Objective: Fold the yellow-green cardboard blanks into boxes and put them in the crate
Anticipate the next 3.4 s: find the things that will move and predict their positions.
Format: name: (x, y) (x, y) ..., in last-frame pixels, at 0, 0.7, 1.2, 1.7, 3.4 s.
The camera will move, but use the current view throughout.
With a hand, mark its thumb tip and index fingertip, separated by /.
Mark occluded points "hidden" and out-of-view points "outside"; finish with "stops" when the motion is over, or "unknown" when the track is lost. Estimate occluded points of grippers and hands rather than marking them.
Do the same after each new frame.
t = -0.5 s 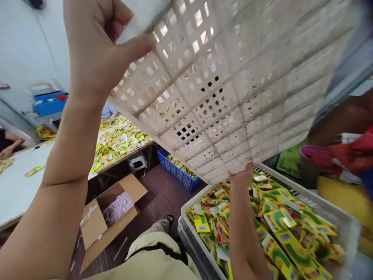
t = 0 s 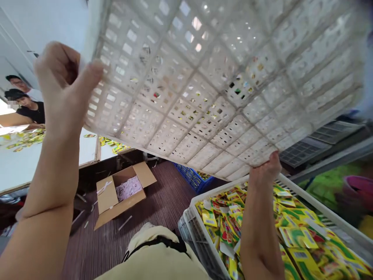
white perforated plastic crate: (219, 86) (139, 117) (144, 118) (146, 125) (151, 129)
left hand: (98, 66)/(88, 69) (82, 147)/(80, 158) (90, 152)/(89, 163) (96, 159)/(96, 169) (96, 148)/(101, 155)
right hand: (273, 151)/(267, 146) (205, 122)/(203, 125) (203, 122)/(201, 125) (202, 124)/(202, 126) (191, 126)/(194, 127)

